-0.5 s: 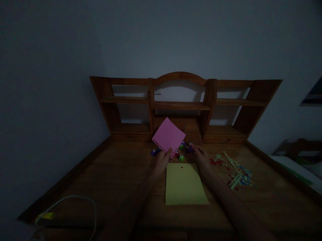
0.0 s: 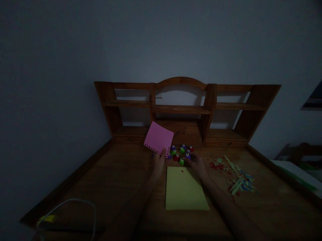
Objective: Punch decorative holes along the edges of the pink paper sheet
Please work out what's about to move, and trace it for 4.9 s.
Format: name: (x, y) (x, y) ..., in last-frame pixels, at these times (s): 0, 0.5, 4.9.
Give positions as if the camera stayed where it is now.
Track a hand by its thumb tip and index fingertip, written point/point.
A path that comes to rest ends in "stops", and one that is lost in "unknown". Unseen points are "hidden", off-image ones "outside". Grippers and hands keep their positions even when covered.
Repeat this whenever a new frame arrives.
right hand: (185, 158)/(186, 155) (188, 159)/(187, 156) (173, 145)/(172, 144)

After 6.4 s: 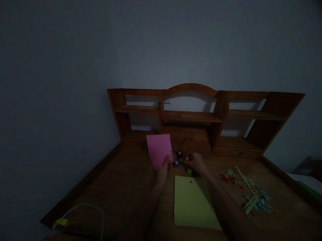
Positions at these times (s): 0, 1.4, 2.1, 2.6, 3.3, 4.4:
red craft punch: (186, 159) (195, 165) (197, 166) (197, 165) (196, 166) (191, 169)
right hand: (185, 161)/(187, 159) (193, 167)/(193, 159) (194, 166)/(193, 162) (194, 166)/(193, 161) (195, 163)/(192, 165) (188, 172)/(187, 167)

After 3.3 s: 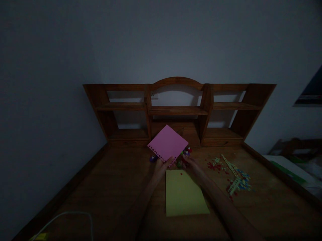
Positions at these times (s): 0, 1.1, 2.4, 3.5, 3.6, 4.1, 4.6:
pink paper sheet: (168, 143) (171, 144) (176, 149) (174, 151) (174, 151) (175, 150) (174, 147)
red craft punch: (185, 158) (180, 162) (180, 164) (180, 165) (180, 165) (181, 164) (182, 162)
left hand: (173, 158)/(172, 158) (173, 158)/(172, 164) (178, 163)/(176, 163) (176, 160)/(176, 155) (176, 160)/(175, 155) (178, 163)/(176, 160) (176, 161)/(175, 165)
right hand: (184, 156)/(181, 158) (178, 165)/(177, 160) (180, 162)/(179, 166) (180, 163)/(180, 166) (180, 163)/(179, 165) (180, 163)/(180, 166) (182, 158)/(180, 163)

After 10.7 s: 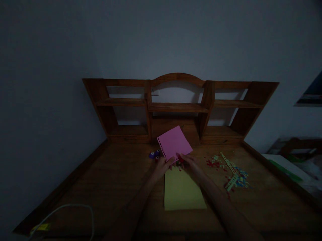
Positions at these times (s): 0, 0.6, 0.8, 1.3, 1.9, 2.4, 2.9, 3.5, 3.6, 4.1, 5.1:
pink paper sheet: (175, 144) (173, 143) (170, 142) (170, 143) (164, 141) (166, 142) (168, 144) (166, 146) (166, 146) (170, 144) (169, 151)
red craft punch: (180, 158) (180, 158) (180, 156) (178, 158) (180, 157) (182, 158) (187, 160) (187, 161) (187, 161) (186, 162) (183, 164)
left hand: (175, 158)/(175, 162) (175, 157)/(174, 160) (175, 157)/(174, 156) (172, 153)/(169, 146) (168, 150)/(166, 144) (173, 155)/(171, 147) (175, 158)/(173, 152) (175, 159)/(172, 151) (175, 159)/(172, 151) (173, 156)/(159, 142) (175, 156)/(173, 168)
right hand: (181, 155)/(179, 160) (182, 156)/(180, 157) (182, 156)/(180, 156) (179, 161)/(179, 158) (182, 157)/(181, 155) (181, 157)/(179, 157) (178, 159)/(177, 160) (177, 161)/(177, 160) (177, 160)/(177, 160) (180, 159)/(179, 159) (176, 163)/(175, 163)

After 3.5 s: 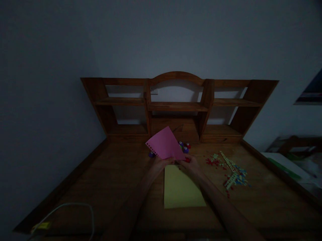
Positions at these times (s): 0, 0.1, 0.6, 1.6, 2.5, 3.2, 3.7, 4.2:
red craft punch: (187, 160) (187, 160) (186, 161) (182, 163) (183, 162) (199, 153) (195, 155) (182, 162)
left hand: (175, 158)/(172, 150) (175, 158)/(172, 150) (173, 154)/(159, 141) (174, 155)/(173, 167) (169, 152)/(169, 164) (168, 151)/(169, 162) (168, 151)/(169, 161) (175, 158)/(175, 156)
right hand: (177, 160)/(176, 158) (177, 159)/(176, 159) (180, 158)/(178, 157) (176, 162)/(174, 162) (177, 160)/(177, 160) (194, 150)/(194, 150) (190, 153)/(189, 153) (176, 161)/(175, 162)

